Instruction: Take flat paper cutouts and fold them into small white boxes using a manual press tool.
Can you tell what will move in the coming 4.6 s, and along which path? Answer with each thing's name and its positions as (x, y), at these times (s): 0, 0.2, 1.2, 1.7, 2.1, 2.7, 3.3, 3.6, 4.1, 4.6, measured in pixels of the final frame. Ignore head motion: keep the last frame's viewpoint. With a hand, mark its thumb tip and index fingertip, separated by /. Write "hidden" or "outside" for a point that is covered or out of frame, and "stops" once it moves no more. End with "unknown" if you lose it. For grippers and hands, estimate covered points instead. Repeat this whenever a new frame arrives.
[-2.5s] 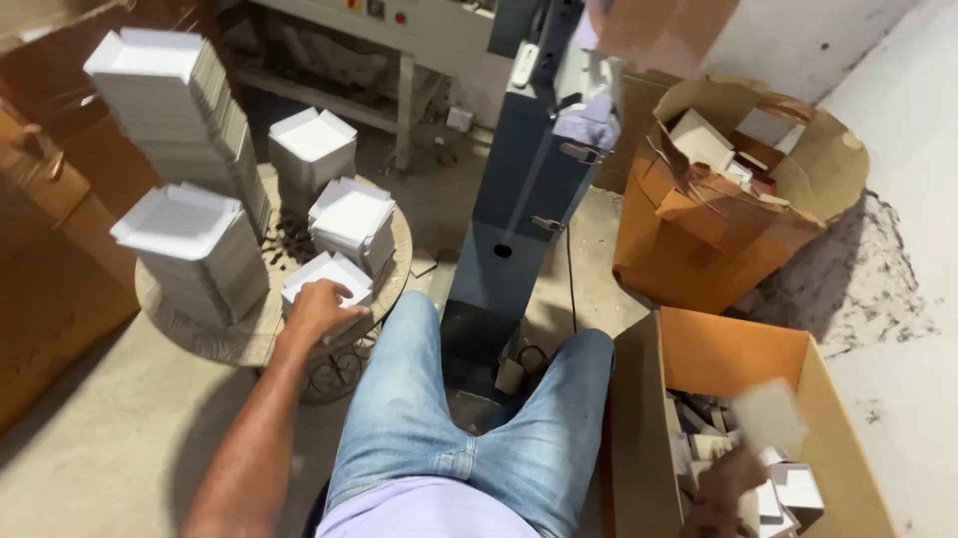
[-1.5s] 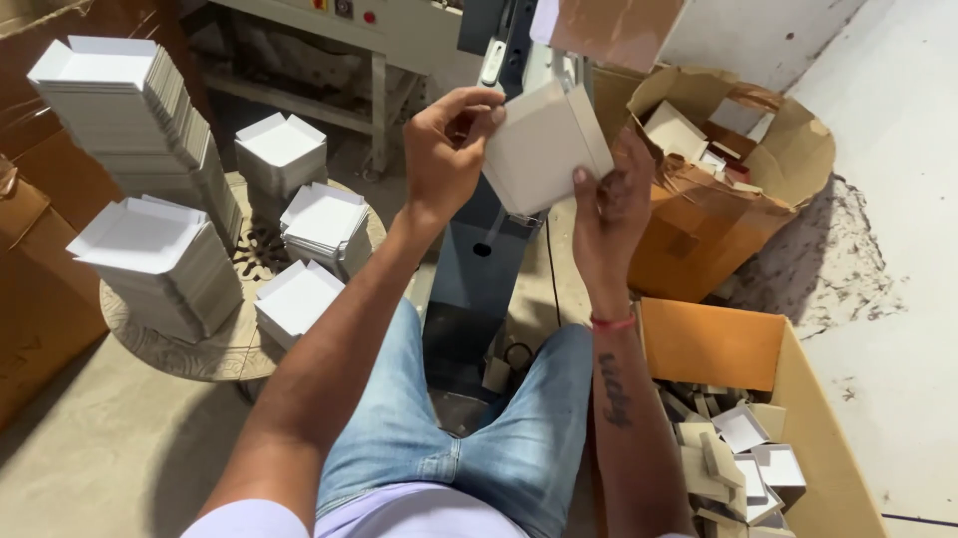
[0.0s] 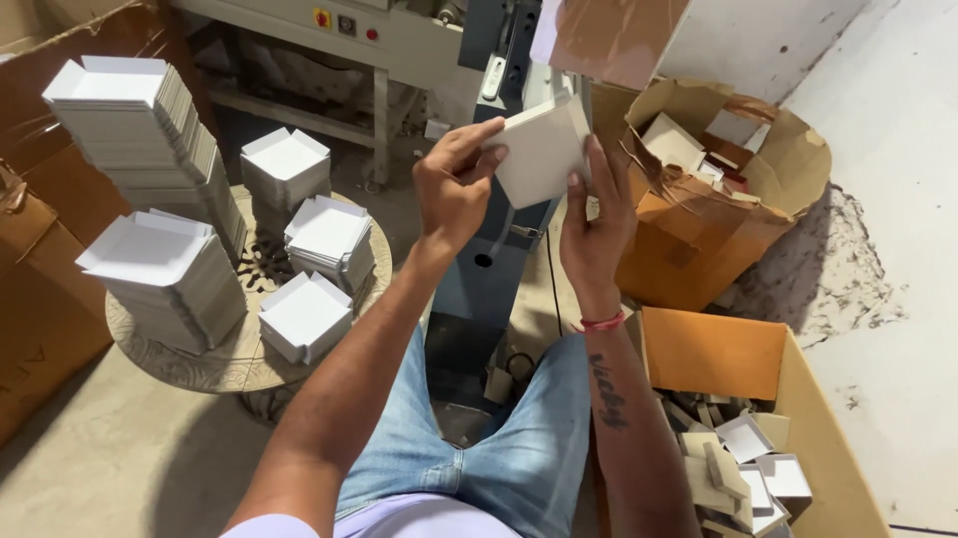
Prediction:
white paper cutout box: (540, 151) (537, 149) (546, 143) (547, 156) (547, 159) (539, 156) (558, 191) (563, 181) (549, 159) (549, 152)
left hand: (503, 147)/(500, 116) (505, 131)/(501, 114) (511, 144)/(511, 115) (508, 135)/(500, 118) (508, 139)/(501, 123) (500, 151)/(465, 103) (537, 191)/(544, 124) (536, 181)/(541, 144) (508, 146)/(506, 128) (513, 135)/(512, 122)
right hand: (576, 171)/(598, 134) (583, 165)/(587, 132) (586, 174)/(618, 131) (591, 166)/(591, 137) (585, 166)/(585, 139) (583, 190)/(585, 166) (594, 213)/(600, 183) (599, 201)/(631, 160) (594, 173)/(597, 145) (594, 171)/(593, 141)

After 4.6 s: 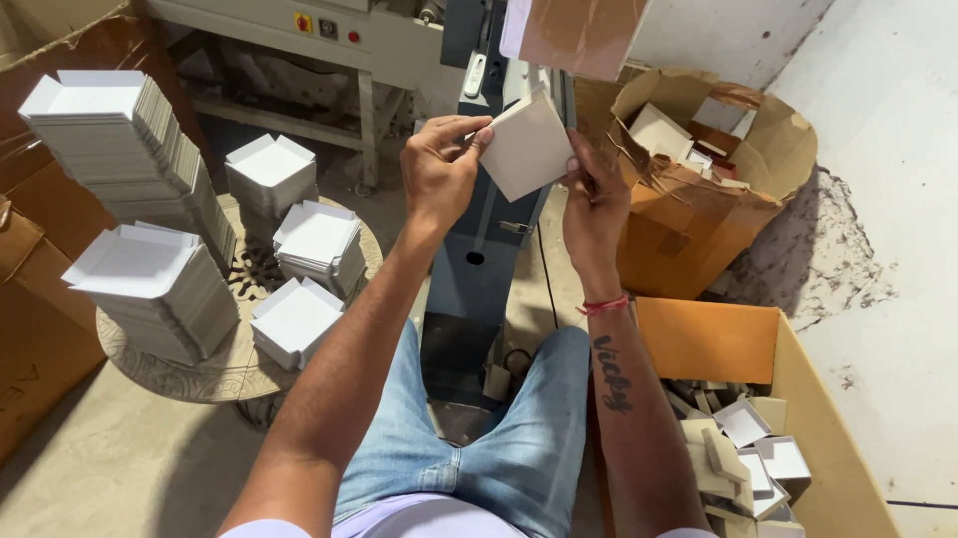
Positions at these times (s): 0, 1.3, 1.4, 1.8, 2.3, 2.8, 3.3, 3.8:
white paper cutout box: (525, 146) (481, 301) (483, 311) (500, 320) (510, 332) (571, 362) (635, 393) (700, 426)
left hand: (489, 130)/(488, 117) (428, 289)/(421, 240) (429, 304)/(428, 256) (450, 318)/(453, 284) (465, 326)/(469, 289) (394, 396)/(388, 380) stops
right hand: (573, 164)/(570, 134) (530, 321)/(533, 283) (525, 336)/(530, 300) (539, 351)/(544, 313) (560, 363)/(562, 331) (687, 366)/(712, 364) (572, 202)/(592, 160) (528, 140)/(549, 106)

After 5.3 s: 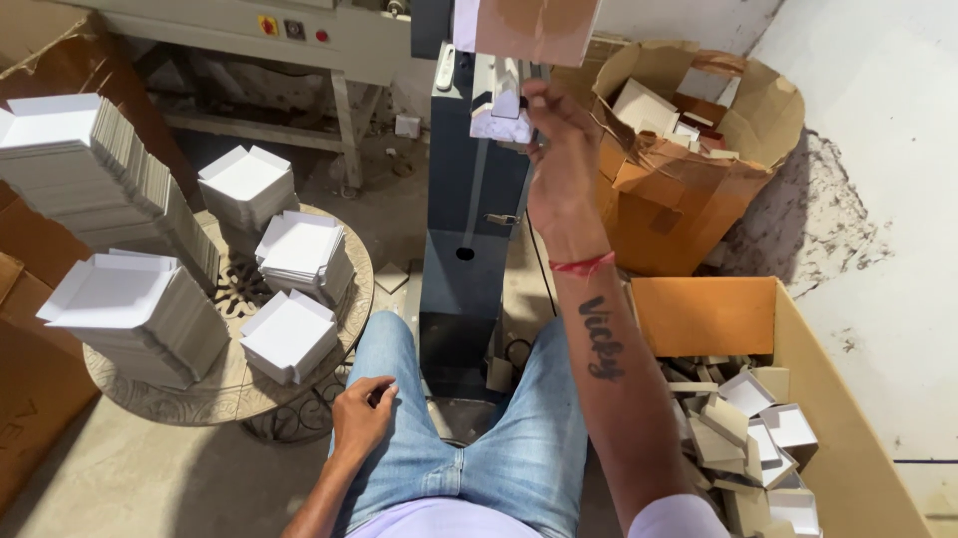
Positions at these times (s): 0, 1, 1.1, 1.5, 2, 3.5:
right hand: (530, 99)/(520, 92) (520, 81)/(524, 84) (519, 80)/(519, 81) (530, 83)/(527, 82) (531, 88)/(527, 83) (545, 327)/(538, 322)

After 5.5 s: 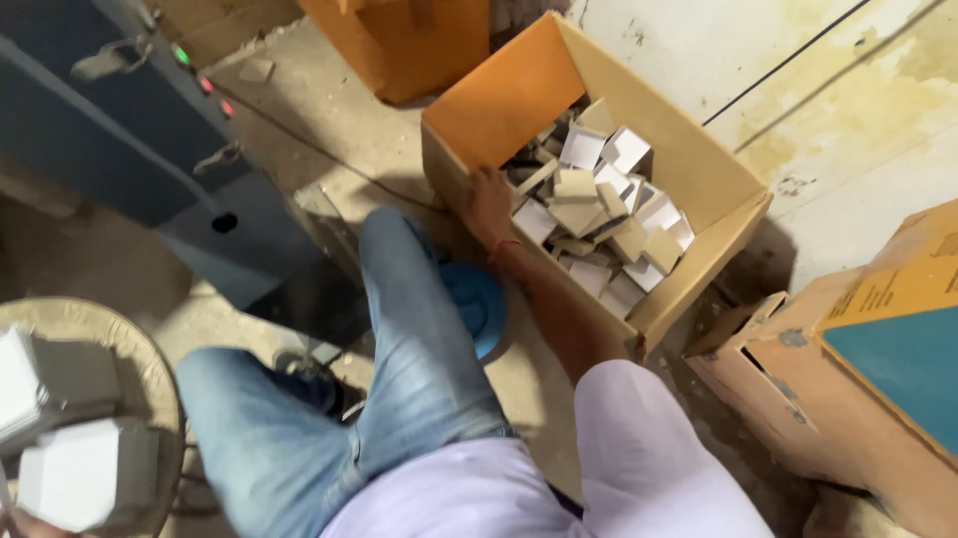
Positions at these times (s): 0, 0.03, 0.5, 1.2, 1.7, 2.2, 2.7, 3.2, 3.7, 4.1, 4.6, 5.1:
white paper cutout box: (536, 178) (536, 178) (535, 174) (400, 219) (162, 447) (145, 517) (149, 512) (141, 507) (164, 489) (170, 485) (208, 478) (179, 508)
flat white paper cutout: (60, 478) (63, 473) (49, 499) (28, 537) stops
right hand: (466, 191)/(465, 176) (481, 189)/(481, 173) (521, 209)/(526, 206) (448, 244)/(430, 237) (258, 441)/(207, 465) (194, 463)/(145, 383) (196, 457)/(146, 376) (172, 462)/(90, 458) (202, 451)/(111, 449) (208, 451)/(131, 446) (243, 411)/(214, 364) (232, 400)/(208, 362)

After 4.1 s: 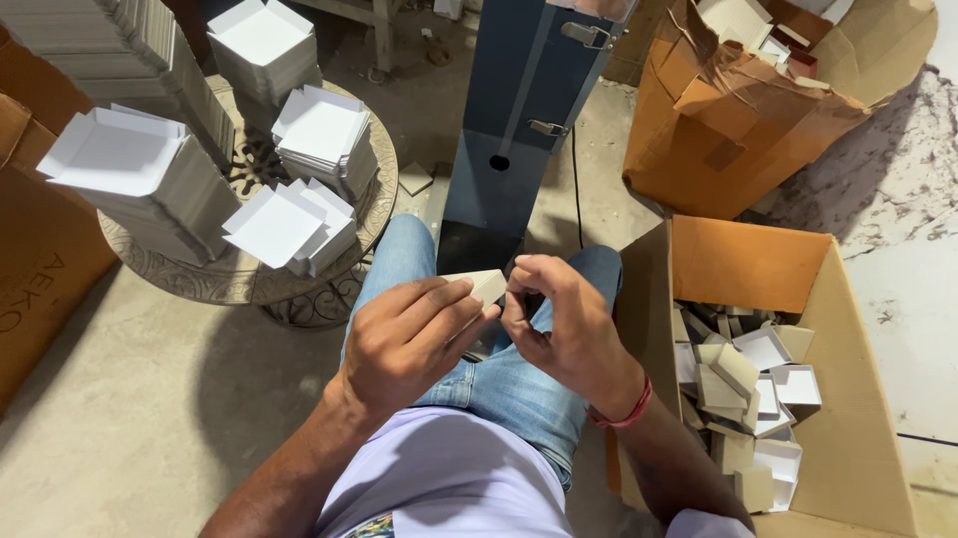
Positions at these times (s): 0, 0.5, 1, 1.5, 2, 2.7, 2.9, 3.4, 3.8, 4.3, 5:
white paper cutout box: (472, 294) (481, 312) (468, 314) (457, 306) (444, 284) (571, 93) (591, 34) (588, 19) (587, 20) (584, 22) (594, 23)
left hand: (487, 313)/(474, 300) (500, 324)/(477, 313) (487, 319)/(464, 302) (435, 251)/(437, 256) (439, 221)/(485, 242) (554, 92)/(556, 42) (560, 29)/outside outside outside outside (554, 6)/outside
right hand: (506, 298)/(524, 256) (533, 295)/(558, 253) (564, 286)/(567, 250) (710, 233)/(724, 216) (543, 229)/(531, 174) (603, 87)/(616, 36) (629, 54)/(657, 7) (644, 51)/(652, 8) (647, 35)/outside (647, 28)/outside (643, 59)/(653, 23)

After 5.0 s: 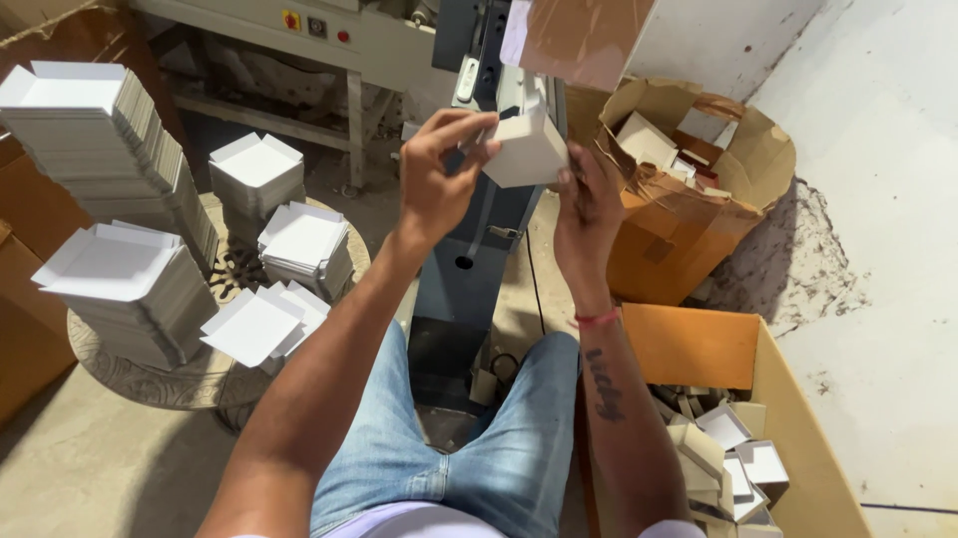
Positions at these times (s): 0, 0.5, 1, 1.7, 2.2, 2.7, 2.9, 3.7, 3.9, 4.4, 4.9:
white paper cutout box: (525, 149) (517, 252) (471, 282) (477, 294) hidden hidden hidden hidden hidden hidden hidden
flat white paper cutout: (250, 327) (250, 327) (250, 327) (250, 327) (239, 327) (242, 319) (244, 315) (513, 139) (515, 134) (507, 143) (508, 141)
left hand: (495, 140)/(489, 112) (472, 246)/(473, 217) (449, 292)/(453, 257) (439, 305)/(431, 275) (292, 327)/(273, 317) (278, 345)/(261, 334) (268, 337)/(265, 328) (478, 120)/(479, 100) (484, 124)/(484, 100) (478, 121)/(482, 104) (477, 127)/(478, 106)
right hand: (564, 173)/(568, 149) (539, 276)/(564, 231) (510, 308)/(521, 271) (529, 306)/(535, 268) unknown

